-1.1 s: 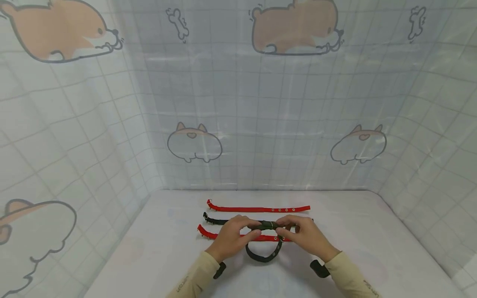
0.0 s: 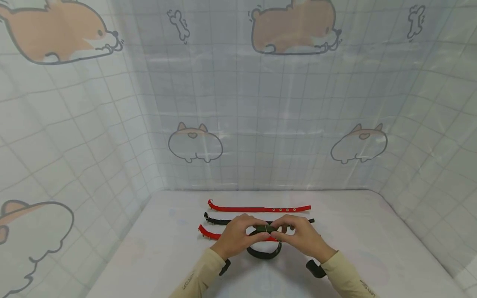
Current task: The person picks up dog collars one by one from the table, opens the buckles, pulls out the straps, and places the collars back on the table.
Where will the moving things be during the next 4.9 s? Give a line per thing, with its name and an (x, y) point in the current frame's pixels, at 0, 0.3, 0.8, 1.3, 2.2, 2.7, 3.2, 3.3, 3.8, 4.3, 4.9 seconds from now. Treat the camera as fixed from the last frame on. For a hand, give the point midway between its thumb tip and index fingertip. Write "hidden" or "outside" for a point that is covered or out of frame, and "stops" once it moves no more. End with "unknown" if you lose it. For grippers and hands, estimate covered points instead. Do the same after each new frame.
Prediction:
dark green dog collar: (264, 256) (263, 259) (261, 256) (261, 253) (261, 243) (261, 244) (263, 242) (263, 242) (262, 246) (265, 254) (265, 255)
right hand: (265, 234) (266, 232) (265, 234) (267, 232) (266, 227) (264, 226) (264, 227) (264, 227) (263, 226) stops

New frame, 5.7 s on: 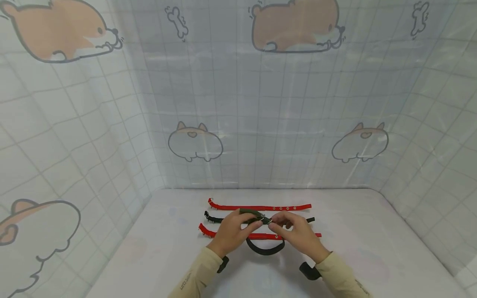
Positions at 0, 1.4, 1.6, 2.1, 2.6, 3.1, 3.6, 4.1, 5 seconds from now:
left hand: (255, 225) (256, 229) (258, 230) (258, 230) (258, 230) (262, 223) (260, 219) (254, 216) (240, 225)
right hand: (264, 226) (263, 230) (263, 230) (264, 230) (265, 230) (269, 225) (269, 221) (273, 219) (289, 222)

